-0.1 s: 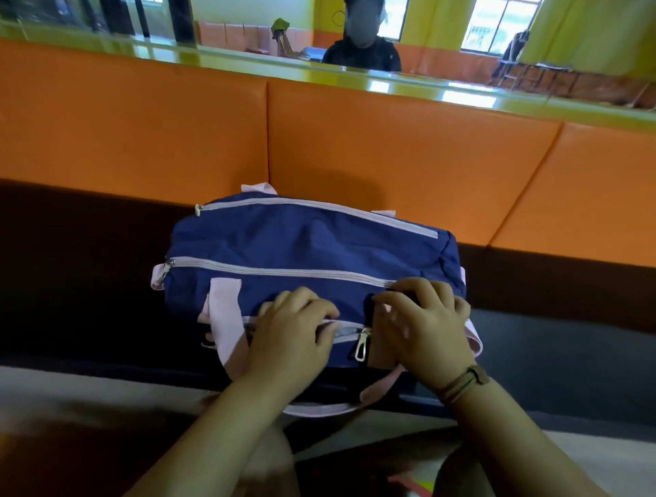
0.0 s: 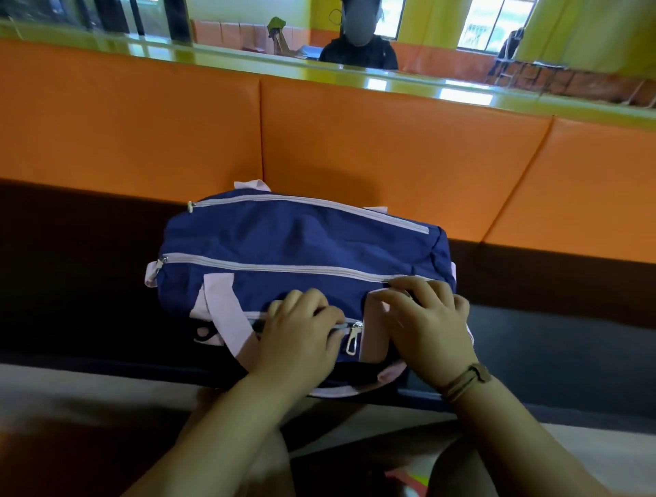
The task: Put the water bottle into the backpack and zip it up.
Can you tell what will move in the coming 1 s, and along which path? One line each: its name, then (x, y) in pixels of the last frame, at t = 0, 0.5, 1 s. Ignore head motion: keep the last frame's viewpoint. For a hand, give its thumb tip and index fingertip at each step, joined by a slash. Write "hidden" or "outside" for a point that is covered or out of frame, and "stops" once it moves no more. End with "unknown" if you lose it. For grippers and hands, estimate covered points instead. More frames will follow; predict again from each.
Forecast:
left hand: (344, 332)/(338, 329) (361, 323)/(353, 321) (250, 323)/(246, 332)
right hand: (387, 321)/(376, 296) (372, 341)/(371, 299) (367, 325)/(367, 312)

